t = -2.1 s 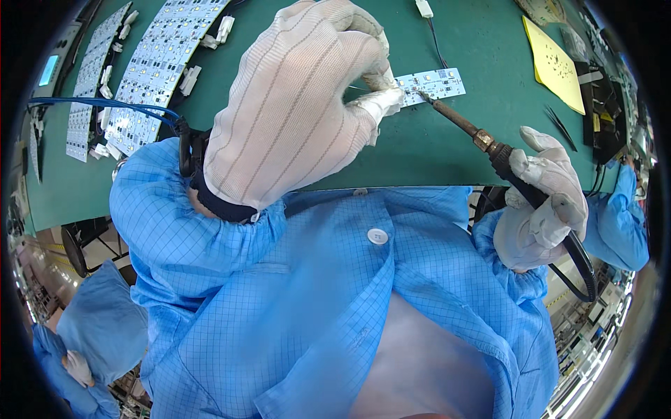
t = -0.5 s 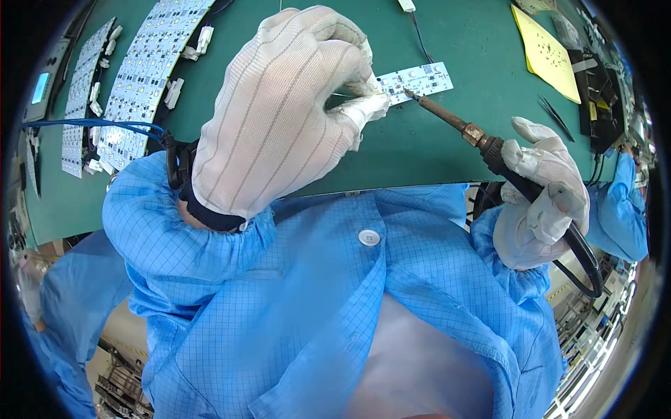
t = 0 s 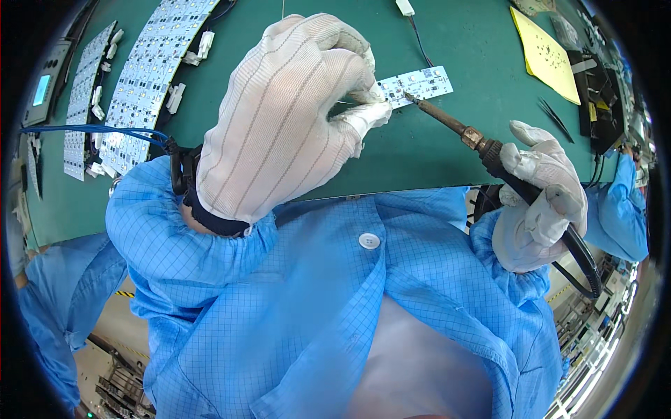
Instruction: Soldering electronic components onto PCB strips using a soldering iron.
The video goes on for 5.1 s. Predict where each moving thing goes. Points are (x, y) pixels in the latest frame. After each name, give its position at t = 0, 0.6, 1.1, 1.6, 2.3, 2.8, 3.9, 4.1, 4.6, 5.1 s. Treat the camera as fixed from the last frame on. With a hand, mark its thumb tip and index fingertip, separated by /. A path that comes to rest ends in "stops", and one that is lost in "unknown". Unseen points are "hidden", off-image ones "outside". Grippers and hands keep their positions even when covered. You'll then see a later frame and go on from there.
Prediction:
solder wire: (346, 103) (349, 102) (352, 104) (352, 104) (356, 103) (355, 103) (286, 14) stops
right hand: (558, 202)/(503, 156) (554, 197)/(504, 158) (557, 205)/(508, 157) (557, 212)/(508, 162) (559, 217)/(509, 167) (560, 212)/(510, 160) (565, 222)/(509, 155) (562, 218)/(507, 153) (564, 219)/(504, 164) (561, 213)/(513, 160)

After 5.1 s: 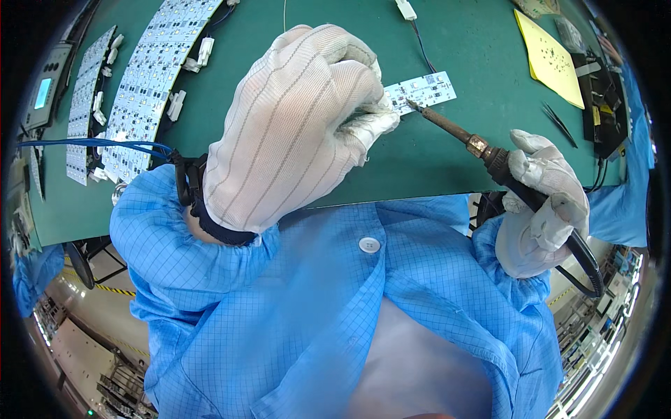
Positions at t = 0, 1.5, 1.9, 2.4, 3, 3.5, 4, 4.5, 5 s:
soldering iron: (500, 166) (608, 124) (590, 70) (547, 108) (605, 170) (600, 271) (583, 229) (576, 229) (568, 218)
small LED circuit board with connector: (418, 92) (415, 95) (415, 95) (415, 95) (410, 78) (412, 245) (421, 258) (422, 260) (415, 252)
solder wire: (285, 21) (287, 13) (262, 4) (244, 62) stops
left hand: (376, 122)/(373, 99) (371, 121)/(372, 97) (354, 92)/(351, 65) (350, 92)/(342, 28) (371, 128)/(365, 54) (381, 294)/(374, 229) (389, 322)/(383, 240) (385, 312)/(390, 254) (384, 309)/(383, 240)
right hand: (562, 224)/(515, 169) (610, 123)/(610, 108) (599, 71)/(593, 55) (545, 154)/(538, 130) (534, 160)/(563, 159) (440, 271)/(564, 288) (471, 273)/(591, 213) (467, 267)/(588, 219) (461, 263)/(578, 203)

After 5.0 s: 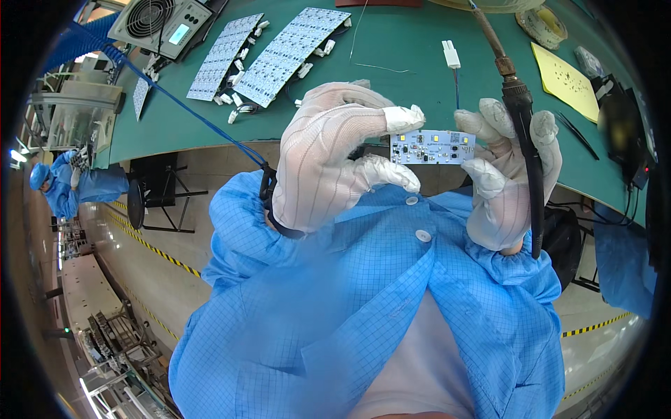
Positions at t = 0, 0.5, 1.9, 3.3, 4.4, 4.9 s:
soldering iron: (517, 101) (509, 95) (557, 112) hidden hidden hidden
LED circuit board panel: (222, 56) (222, 56) (222, 56) (181, 90) (205, 81) (234, 76)
left hand: (409, 196)/(408, 117) (408, 184)/(399, 106) (209, 98)/(197, 85) (160, 122)/(173, 117) (158, 52)/(167, 55) (206, 36)/(204, 42)
right hand: (468, 170)/(537, 107) (464, 169)/(520, 108) (565, 136)/(558, 117) (609, 113)/(596, 92) (198, 34)/(214, 36) (226, 40)/(225, 36)

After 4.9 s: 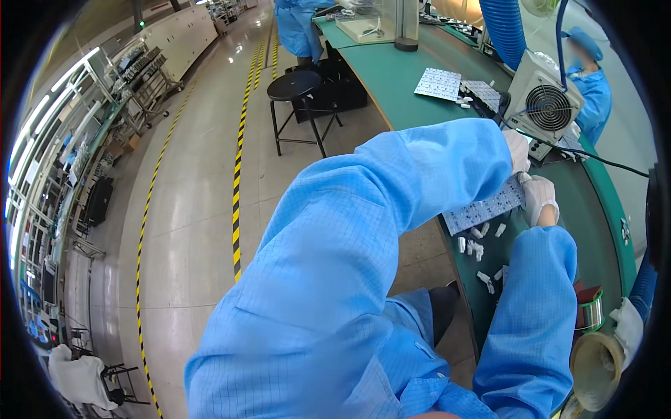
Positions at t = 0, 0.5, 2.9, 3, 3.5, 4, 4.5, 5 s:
LED circuit board panel: (485, 203) (497, 195) (466, 186) (473, 189) hidden hidden hidden hidden
LED circuit board panel: (510, 279) (510, 279) hidden hidden (507, 244) (518, 221) hidden hidden
left hand: (521, 163)/(512, 158) (540, 167)/(534, 171) (530, 161)/(516, 155) (531, 163)/(522, 152) (544, 215)/(549, 208) (486, 265)/(511, 246) (488, 351)/(525, 314) (512, 219)/(516, 199)
right hand: (520, 189)/(521, 181) (549, 164)/(548, 162) (528, 174)/(526, 184) (535, 176)/(530, 186) (565, 206)/(565, 204) (542, 417)/(557, 404) (509, 417)/(544, 417) outside

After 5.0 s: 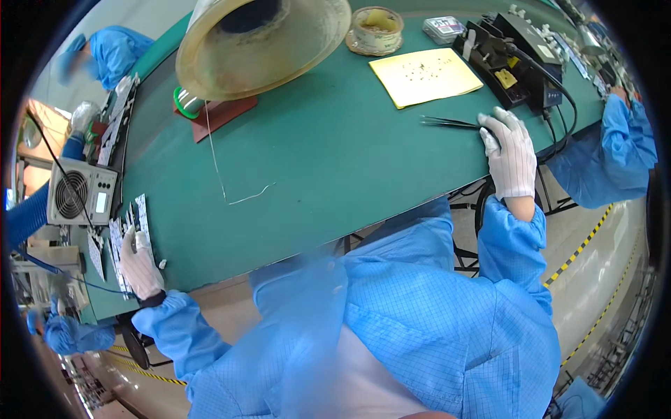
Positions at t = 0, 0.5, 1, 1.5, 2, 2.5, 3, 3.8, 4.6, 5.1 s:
black tweezers: (453, 123) (514, 100) (497, 91) (495, 108) stops
long LED circuit strip with connectors: hidden (127, 213) (115, 254) (236, 212) (250, 252) (251, 254) (251, 240) (241, 261) (279, 231) (265, 253)
left hand: (141, 234)/(131, 227) (135, 227)/(127, 220) (101, 242)/(108, 228) (197, 215)/(209, 190) (209, 242)/(227, 223) (211, 251)/(225, 232) (193, 260)/(201, 210) (229, 307)/(240, 208) (245, 284)/(234, 261) (229, 306)/(187, 264)
right hand: (486, 134)/(488, 119) (529, 126)/(535, 127) (513, 114)/(520, 116) (400, 238)/(398, 177) (332, 269)/(322, 186) (319, 265)/(315, 212) (319, 254)/(322, 210) (320, 257)/(318, 216) (354, 216)/(352, 177) (349, 226)/(345, 186)

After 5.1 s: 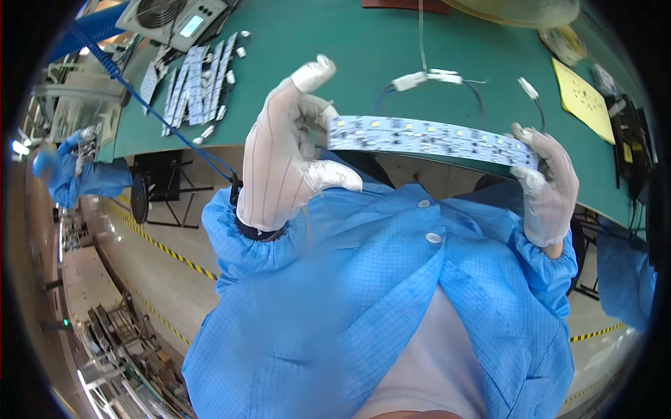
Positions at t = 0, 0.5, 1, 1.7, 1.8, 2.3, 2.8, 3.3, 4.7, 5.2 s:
long LED circuit strip with connectors: (436, 137) (434, 143) (436, 142) (432, 144) (433, 143) (440, 144) (435, 143) (439, 143) (429, 167) (441, 155)
left hand: (364, 170)/(325, 95) (353, 164)/(323, 104) (351, 153)/(322, 101) (362, 161)/(324, 130) (361, 156)/(328, 125) (349, 141)/(339, 97) (340, 146)/(330, 101) (347, 147)/(333, 99) (367, 230)/(363, 134) (385, 209)/(357, 125)
right hand: (510, 168)/(525, 133) (503, 182)/(528, 139) (501, 179)/(519, 143) (511, 164)/(521, 146) (513, 164)/(520, 144) (489, 197)/(515, 129) (505, 230)/(528, 120) (495, 186)/(521, 139) (508, 181)/(516, 144) (516, 177)/(524, 141)

